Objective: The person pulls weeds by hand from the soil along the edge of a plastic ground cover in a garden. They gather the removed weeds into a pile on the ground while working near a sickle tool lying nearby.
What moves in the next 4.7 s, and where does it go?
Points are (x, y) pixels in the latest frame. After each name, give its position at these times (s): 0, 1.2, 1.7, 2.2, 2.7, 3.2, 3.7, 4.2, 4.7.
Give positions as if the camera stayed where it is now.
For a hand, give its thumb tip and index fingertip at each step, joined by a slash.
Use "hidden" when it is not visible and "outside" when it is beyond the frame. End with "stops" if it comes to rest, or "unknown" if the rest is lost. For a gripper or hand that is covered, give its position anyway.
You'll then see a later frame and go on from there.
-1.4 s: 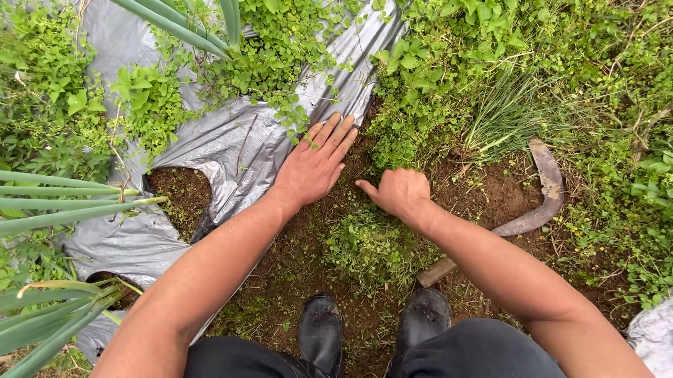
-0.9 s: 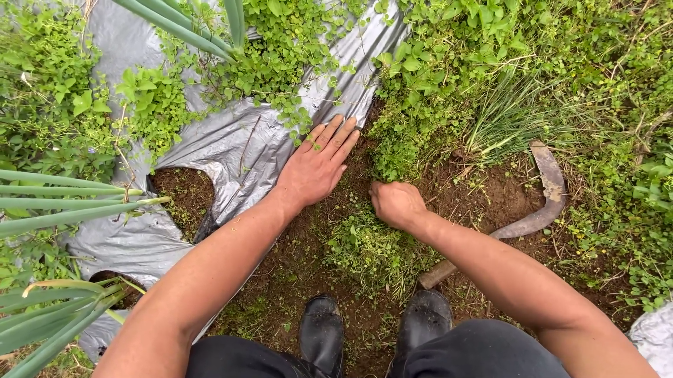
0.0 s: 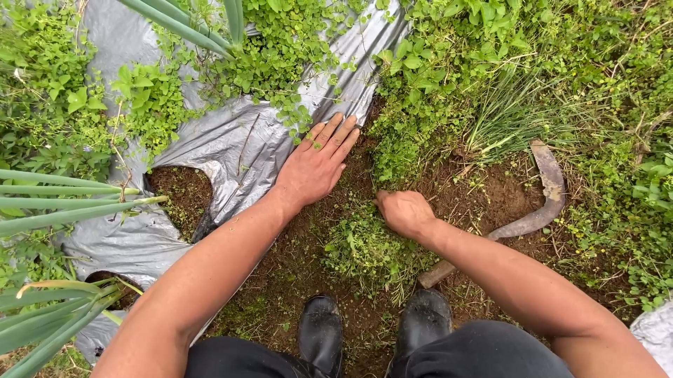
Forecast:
right hand: (375, 204)/(380, 217) (368, 193)/(362, 185) (383, 169)/(383, 168) (358, 216)/(356, 215) (365, 167)/(379, 172) (373, 155)/(387, 147) (376, 173)/(386, 174) (378, 150)/(392, 154) (371, 201)/(373, 203)

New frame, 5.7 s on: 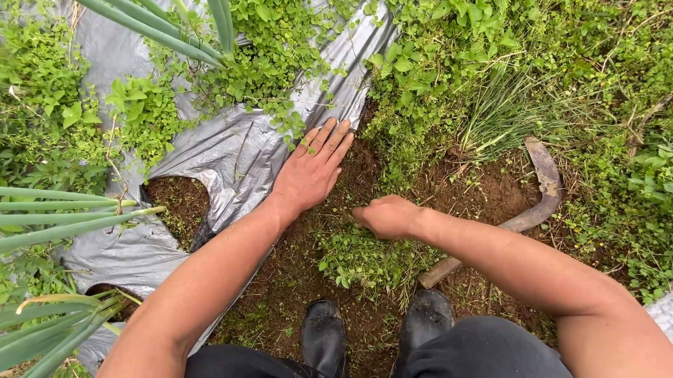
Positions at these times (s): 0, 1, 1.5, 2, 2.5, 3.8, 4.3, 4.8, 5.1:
pile of pulled green weeds: (370, 252) (370, 252) (366, 255) (368, 251) (366, 257) (367, 269) stops
right hand: (370, 223)/(364, 222) (379, 178)/(399, 165) (367, 236)/(365, 235) (380, 180)/(409, 197) (363, 232)/(373, 239) (396, 196)/(398, 186) (397, 198)/(400, 194) (378, 216)/(386, 206) (411, 195)/(398, 188)

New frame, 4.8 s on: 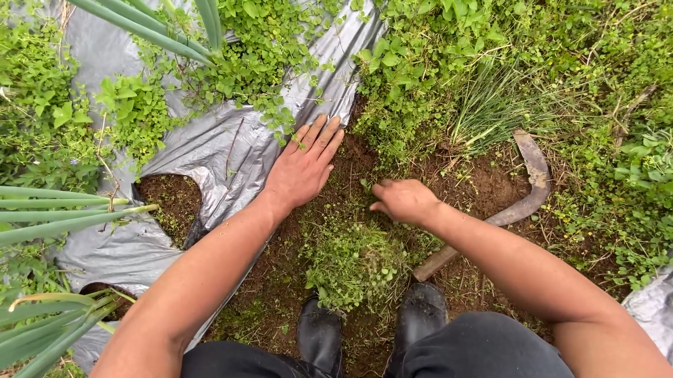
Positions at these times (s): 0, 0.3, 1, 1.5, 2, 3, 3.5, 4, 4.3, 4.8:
right hand: (371, 209)/(379, 200) (403, 188)/(390, 181) (382, 211)/(378, 212) (379, 198)/(380, 198) (374, 206)/(373, 196) (355, 239)/(356, 237) (351, 220)/(358, 213) (382, 160)/(372, 151) (384, 153)/(382, 151) (368, 201)/(362, 201)

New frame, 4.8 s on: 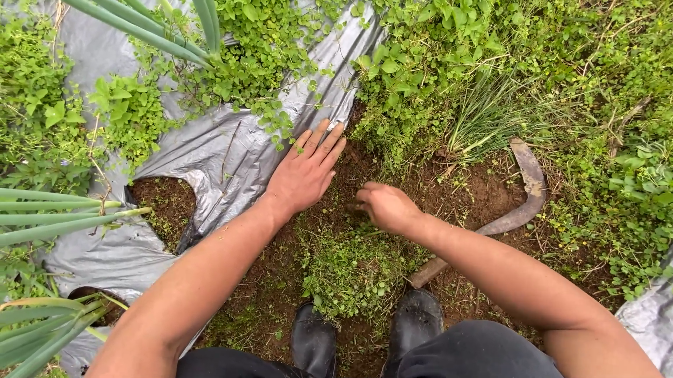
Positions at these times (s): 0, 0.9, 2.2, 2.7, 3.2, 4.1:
left hand: (335, 171)/(346, 139) (335, 171)/(345, 141) (334, 174)/(326, 171) (339, 173)/(327, 169) (341, 170)/(348, 145) (346, 164)/(358, 134)
right hand: (364, 207)/(358, 207) (376, 196)/(375, 197) (351, 171)/(346, 178) (361, 170)/(358, 170) (357, 133)/(373, 110) (340, 179)/(337, 173)

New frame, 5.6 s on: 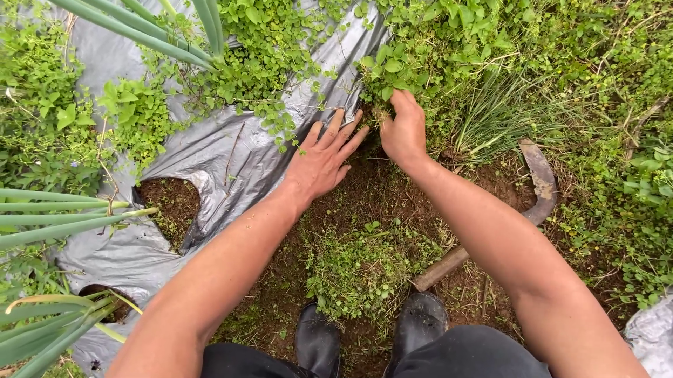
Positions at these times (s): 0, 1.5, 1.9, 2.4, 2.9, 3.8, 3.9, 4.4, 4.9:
right hand: (384, 115)/(384, 92) (371, 143)/(386, 114) (372, 170)/(365, 165) (378, 144)/(384, 125) (381, 158)/(380, 147) (389, 155)/(391, 140) (379, 163)/(380, 142) (385, 180)/(368, 172) (387, 115)/(388, 102)

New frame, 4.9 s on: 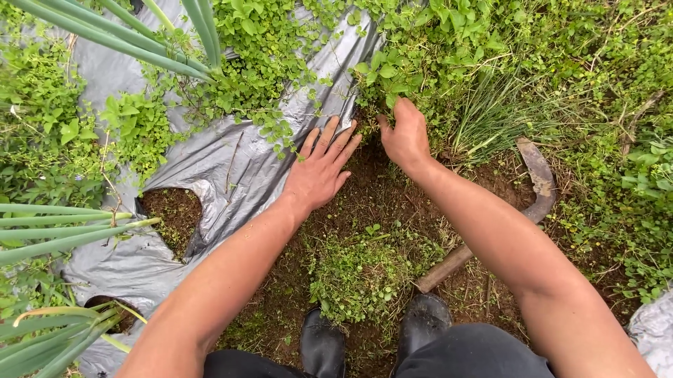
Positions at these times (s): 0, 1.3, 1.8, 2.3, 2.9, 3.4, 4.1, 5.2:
left hand: (352, 171)/(362, 136) (351, 184)/(366, 155) (357, 195)/(375, 168) (356, 194)/(373, 168) (355, 195)/(370, 169) stops
right hand: (382, 119)/(383, 106) (387, 217)/(369, 213) (398, 182)/(394, 173) (405, 202)/(398, 202) (394, 199)/(396, 184) (388, 213)/(375, 204) (381, 194)/(387, 184) (373, 207)/(372, 207)

